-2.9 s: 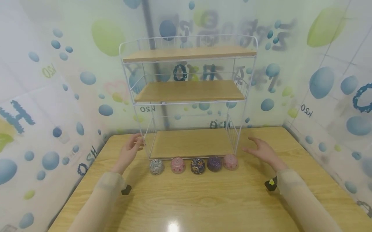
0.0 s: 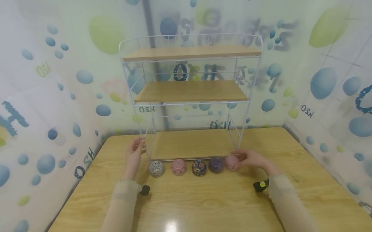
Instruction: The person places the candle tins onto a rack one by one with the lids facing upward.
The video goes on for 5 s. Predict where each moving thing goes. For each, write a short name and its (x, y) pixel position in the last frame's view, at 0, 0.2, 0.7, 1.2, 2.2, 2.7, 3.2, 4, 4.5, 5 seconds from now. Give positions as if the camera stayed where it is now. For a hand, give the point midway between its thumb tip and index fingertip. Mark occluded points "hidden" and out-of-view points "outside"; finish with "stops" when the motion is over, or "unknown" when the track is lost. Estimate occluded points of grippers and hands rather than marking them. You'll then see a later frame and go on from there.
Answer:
pink patterned candle tin: (232, 163) (232, 163) (232, 163) (232, 163) (233, 163) (234, 162) (233, 160) (234, 157) (234, 155) (235, 154)

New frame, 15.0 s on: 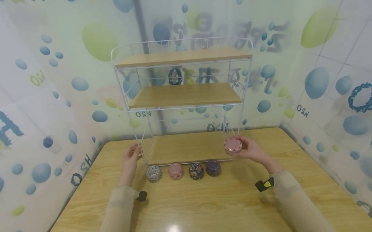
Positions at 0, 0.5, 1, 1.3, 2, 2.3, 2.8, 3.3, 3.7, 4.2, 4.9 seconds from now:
pink patterned candle tin: (233, 146) (229, 146) (225, 146) (223, 145) (218, 141) (216, 137) (208, 135) (201, 135) (197, 133) (194, 125) (192, 116)
right hand: (229, 147) (224, 147) (220, 148) (218, 146) (214, 142) (211, 139) (204, 137) (195, 137) (192, 135) (189, 127) (188, 118)

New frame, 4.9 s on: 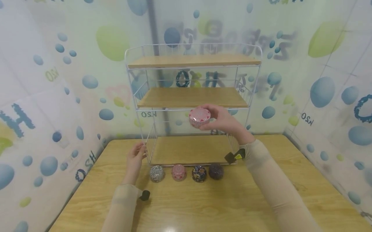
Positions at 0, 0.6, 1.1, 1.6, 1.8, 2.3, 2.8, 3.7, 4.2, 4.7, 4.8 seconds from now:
pink patterned candle tin: (199, 118) (198, 109) (192, 101) (189, 94) (186, 90) (179, 80) (173, 71) (165, 59) (163, 53) (159, 52) (159, 52)
right hand: (196, 119) (193, 110) (188, 103) (185, 95) (182, 92) (174, 81) (168, 73) (161, 60) (159, 56) (155, 56) (154, 56)

